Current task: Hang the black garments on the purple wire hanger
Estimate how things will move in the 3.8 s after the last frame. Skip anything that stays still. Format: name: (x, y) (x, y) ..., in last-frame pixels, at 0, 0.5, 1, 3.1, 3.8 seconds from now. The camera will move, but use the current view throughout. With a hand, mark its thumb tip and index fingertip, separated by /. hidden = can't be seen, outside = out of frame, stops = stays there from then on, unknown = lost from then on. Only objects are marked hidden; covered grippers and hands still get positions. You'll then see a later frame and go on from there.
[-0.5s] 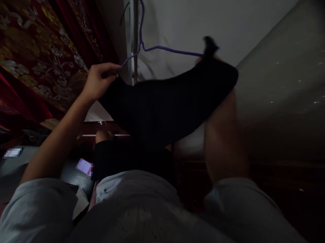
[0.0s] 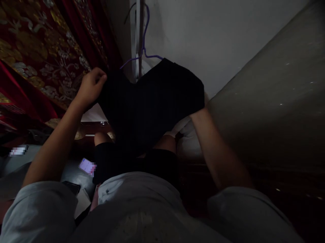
black garment: (147, 105) (171, 91) (110, 136) (141, 109) (135, 106)
purple wire hanger: (144, 59) (170, 15) (105, 105) (137, 68) (137, 68)
left hand: (108, 75)/(108, 78) (120, 63)/(119, 50) (105, 111)/(109, 113) (140, 126)/(140, 126) (139, 136)/(135, 132)

